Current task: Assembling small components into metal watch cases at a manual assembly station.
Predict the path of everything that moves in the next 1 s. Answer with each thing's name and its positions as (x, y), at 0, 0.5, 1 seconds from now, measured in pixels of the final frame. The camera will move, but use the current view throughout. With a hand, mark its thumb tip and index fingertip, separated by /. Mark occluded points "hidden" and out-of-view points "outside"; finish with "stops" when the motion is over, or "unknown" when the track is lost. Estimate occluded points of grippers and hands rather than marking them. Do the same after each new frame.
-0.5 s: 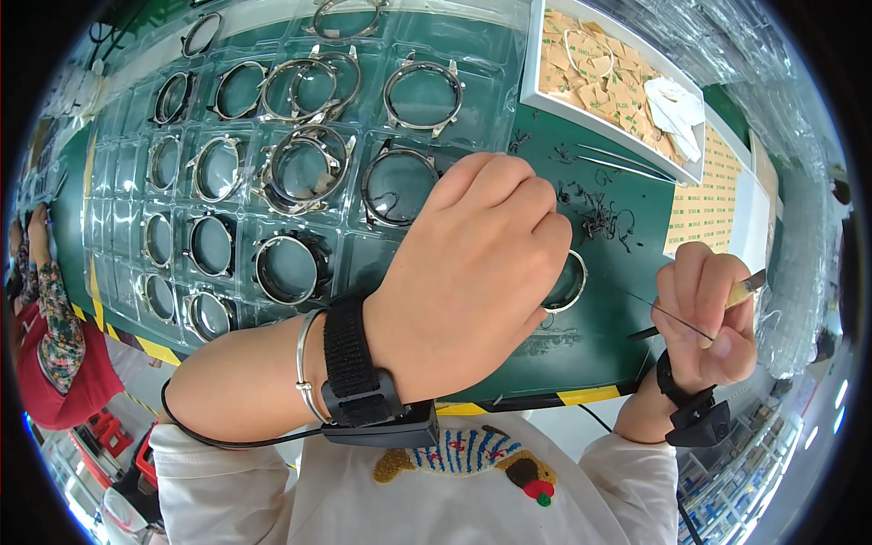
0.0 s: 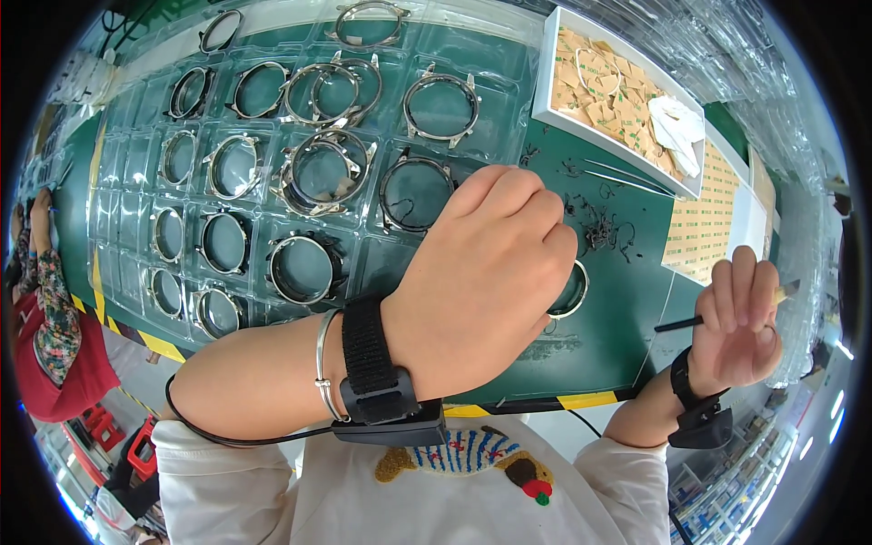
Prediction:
craft knife with black handle: (733, 308) (680, 276) (675, 278)
left hand: (528, 306)/(554, 260) (521, 311)/(554, 257) (515, 298)/(566, 234)
right hand: (760, 334)/(751, 320) (646, 246)/(652, 247) (648, 257)/(651, 232)

